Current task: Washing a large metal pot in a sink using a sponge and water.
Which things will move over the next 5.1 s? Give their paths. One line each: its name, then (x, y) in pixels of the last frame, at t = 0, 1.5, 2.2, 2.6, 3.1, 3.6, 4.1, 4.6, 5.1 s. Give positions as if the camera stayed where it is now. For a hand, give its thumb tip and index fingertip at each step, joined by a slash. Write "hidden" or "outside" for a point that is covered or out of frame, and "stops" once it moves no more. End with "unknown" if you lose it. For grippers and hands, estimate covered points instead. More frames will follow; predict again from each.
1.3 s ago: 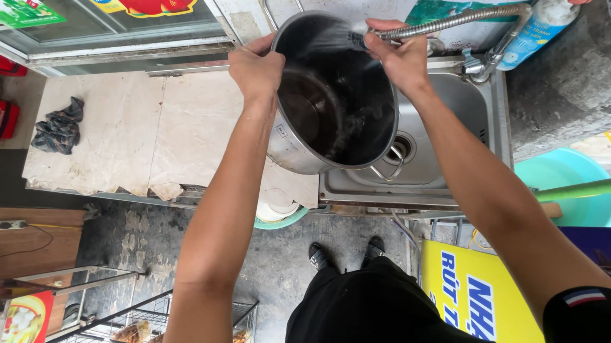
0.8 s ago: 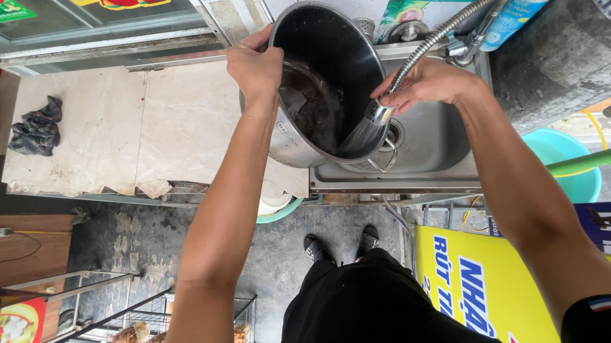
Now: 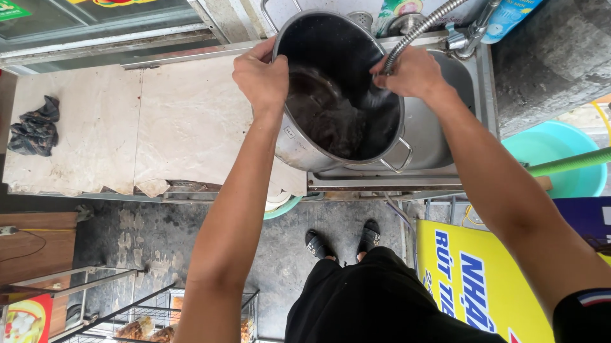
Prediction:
large metal pot: (336, 92) (296, 78) (306, 86) (349, 86) (332, 82) (211, 70) (191, 62) (208, 63) (193, 59)
flexible metal faucet sprayer: (385, 74) (389, 92) stops
chrome tap handle: (455, 39) (466, 40) (441, 43) stops
left hand: (279, 55)/(274, 36) (315, 58)/(328, 27) (345, 92)/(360, 58) (370, 112)/(382, 86) (226, 94)/(255, 91) (103, 98)/(154, 83) (78, 85)/(137, 76) (94, 76)/(151, 76) (95, 70)/(145, 65)
right hand: (378, 82)/(377, 72) (443, 55)/(449, 31) (419, 107)/(408, 110) (407, 61)/(401, 67) (342, 66)/(338, 35) (276, 83)/(274, 73) (239, 71)/(241, 62) (294, 73)/(271, 67) (257, 98)/(271, 86)

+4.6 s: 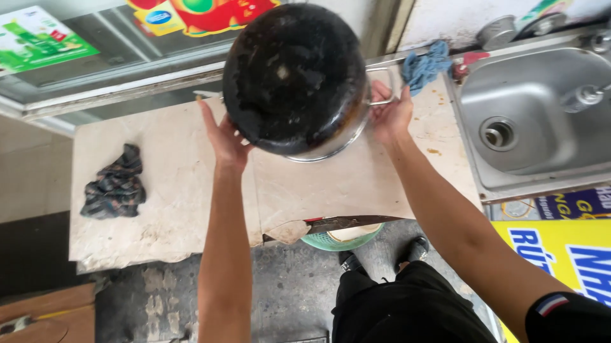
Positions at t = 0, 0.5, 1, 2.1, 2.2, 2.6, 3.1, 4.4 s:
large metal pot: (298, 84) (293, 80) (266, 94) stops
chrome tap handle: (600, 42) (600, 42) (600, 42) (600, 42) (600, 42) (540, 46) (523, 65) (525, 46)
left hand: (203, 108)/(243, 103) (208, 100)/(240, 91) (179, 119)/(172, 102) (473, 100)/(472, 96) (482, 101)/(478, 104) (462, 116)/(479, 121) (455, 121)/(466, 116) (502, 125)/(494, 132)
right hand: (404, 86)/(375, 82) (373, 116)/(379, 101) (403, 148)/(408, 121) (522, 116)/(520, 113) (554, 96)/(553, 82) (530, 51)/(532, 36) (482, 114)/(462, 111) (527, 44)/(524, 44)

